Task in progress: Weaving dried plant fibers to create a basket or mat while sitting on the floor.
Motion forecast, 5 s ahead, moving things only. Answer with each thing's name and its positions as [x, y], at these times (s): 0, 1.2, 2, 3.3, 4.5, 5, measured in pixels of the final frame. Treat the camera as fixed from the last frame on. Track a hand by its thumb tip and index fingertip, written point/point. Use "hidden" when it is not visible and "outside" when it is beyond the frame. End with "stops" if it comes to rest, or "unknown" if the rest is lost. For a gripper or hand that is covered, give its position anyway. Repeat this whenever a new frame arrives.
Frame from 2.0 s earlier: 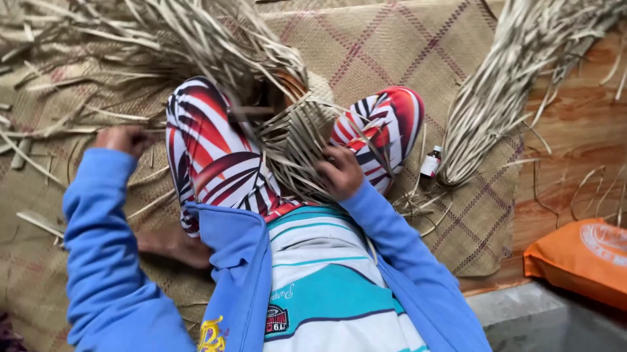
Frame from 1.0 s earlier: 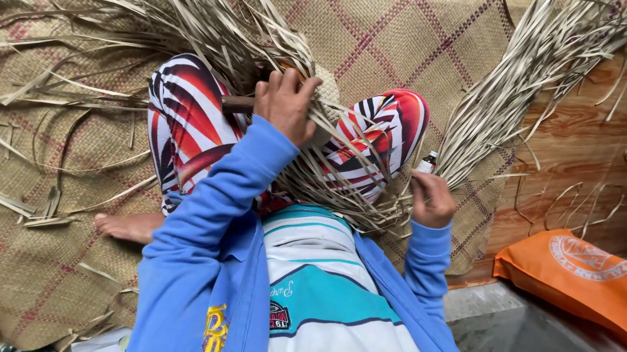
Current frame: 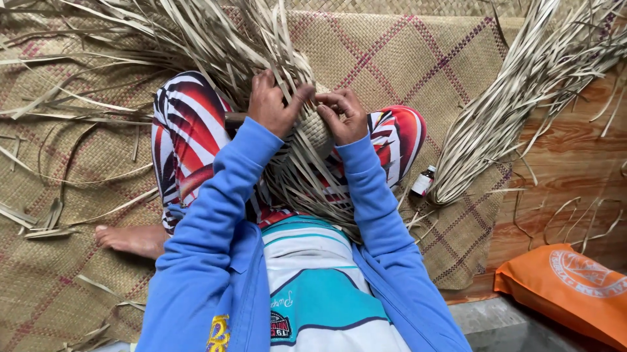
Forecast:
partly woven straw basket on wooden mold: [307, 122] [304, 116] [309, 108] [303, 100] [296, 101] [302, 109]
left hand: [313, 88]/[288, 101] [426, 206]/[434, 190] [303, 120]/[301, 104] [296, 102]/[290, 97] [282, 77]/[274, 61] [278, 79]/[277, 65]
right hand: [317, 106]/[317, 96] [308, 117]/[307, 99] [309, 107]/[312, 104] [312, 104]/[306, 84] [293, 129]/[295, 97] [338, 158]/[334, 151]

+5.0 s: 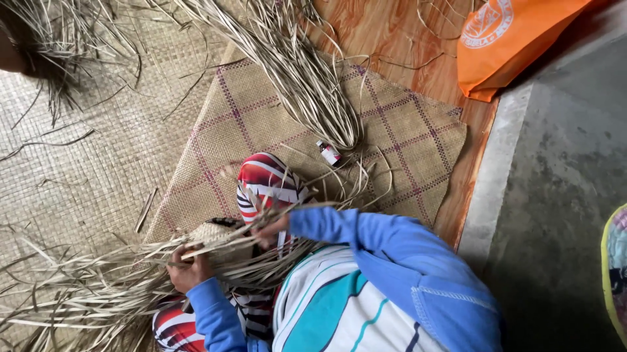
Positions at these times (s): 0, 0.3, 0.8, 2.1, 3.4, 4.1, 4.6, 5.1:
partly woven straw basket on wooden mold: [218, 244] [216, 254] [226, 256] [250, 222] [238, 219] [231, 220] [213, 229] [211, 231]
left hand: [198, 249]/[189, 247] [197, 250]/[191, 252] [84, 294]/[89, 303] [214, 264]/[222, 271] [216, 263]/[212, 262] [206, 267]/[205, 271] [196, 230]/[186, 224] [179, 241]/[176, 231]
right hand: [261, 233]/[253, 234] [348, 152]/[346, 149] [389, 192]/[411, 173] [243, 196]/[252, 198] [239, 196]/[249, 195] [228, 187]/[226, 192] [212, 215]/[207, 207] [213, 203]/[210, 205]

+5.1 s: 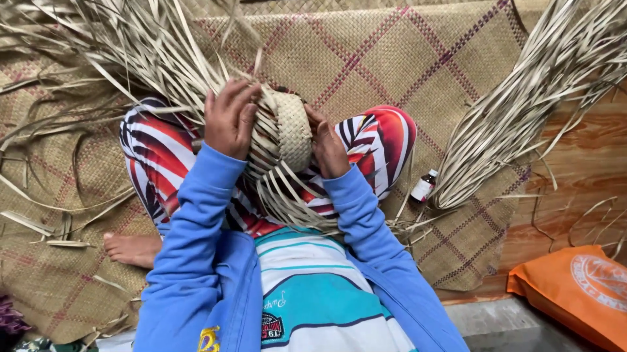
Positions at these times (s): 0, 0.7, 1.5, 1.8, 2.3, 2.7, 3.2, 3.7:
partly woven straw basket on wooden mold: [279, 129] [289, 129] [292, 124] [293, 121] [289, 131] [285, 128] [285, 137] [278, 139]
left hand: [253, 105]/[259, 86] [273, 157]/[257, 145] [230, 122]/[229, 130] [228, 120]/[228, 126] [238, 148]/[233, 138] [287, 154]/[263, 148] [292, 141]/[268, 130] [274, 165]/[271, 163]
right hand: [321, 122]/[305, 104] [314, 153]/[312, 143] [294, 144]/[318, 101] [297, 140]/[316, 102] [321, 132]/[328, 117] [292, 139]/[291, 138] [248, 209]/[252, 210] [214, 263]/[211, 254]

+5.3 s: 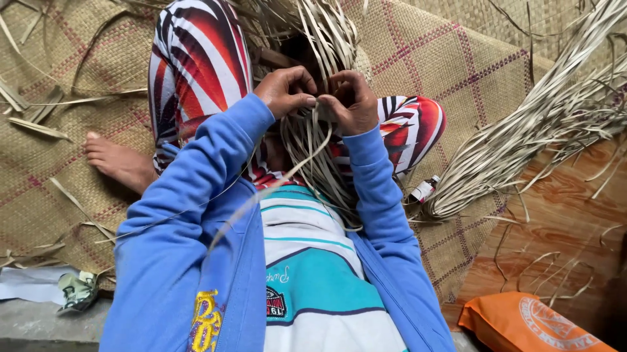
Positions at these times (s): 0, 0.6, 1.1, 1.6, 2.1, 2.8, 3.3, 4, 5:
partly woven straw basket on wooden mold: [335, 66] [340, 70] [344, 74] [337, 76] [333, 79] [337, 71] [330, 77] [338, 72] [343, 75]
right hand: [317, 94]/[333, 79] [321, 99]/[339, 83] [325, 100]/[344, 85] [319, 108]/[335, 90] [353, 102]/[366, 87] [421, 175]/[460, 139] [338, 115]/[349, 101] [327, 104]/[327, 92] [331, 101]/[331, 90]

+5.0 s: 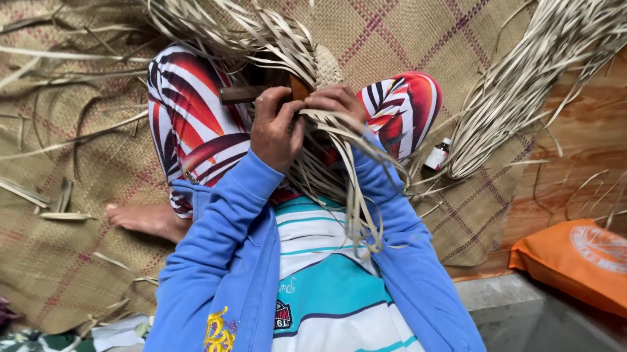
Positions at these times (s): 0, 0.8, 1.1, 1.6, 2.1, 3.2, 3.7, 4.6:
partly woven straw basket on wooden mold: [313, 80] [301, 81] [298, 79] [303, 85] [298, 95] [303, 96] stops
left hand: [298, 112]/[302, 107] [290, 115]/[301, 101] [291, 109]/[307, 96] outside/[246, 2] outside [308, 115]/[264, 93] [297, 104]/[277, 107] [288, 134]/[286, 130]
right hand: [307, 115]/[304, 104] [315, 118]/[310, 105] [312, 123]/[307, 109] [410, 188]/[405, 176] [440, 208]/[491, 199] [310, 112]/[319, 112] [220, 255]/[223, 247] [297, 132]/[293, 129]

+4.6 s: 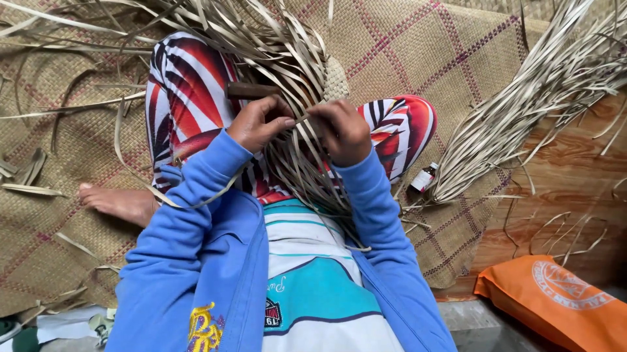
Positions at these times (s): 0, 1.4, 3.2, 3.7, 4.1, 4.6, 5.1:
partly woven straw basket on wooden mold: [315, 90] [312, 79] [296, 60] [312, 75] [308, 71] [318, 60] [316, 58]
left hand: [294, 120]/[293, 116] [282, 103]/[281, 96] unknown
right hand: [310, 115]/[307, 111] [303, 134]/[292, 113] [255, 99]/[252, 76] [277, 116]/[275, 100] [313, 168]/[314, 167] [403, 173]/[389, 184] [343, 88]/[343, 53]

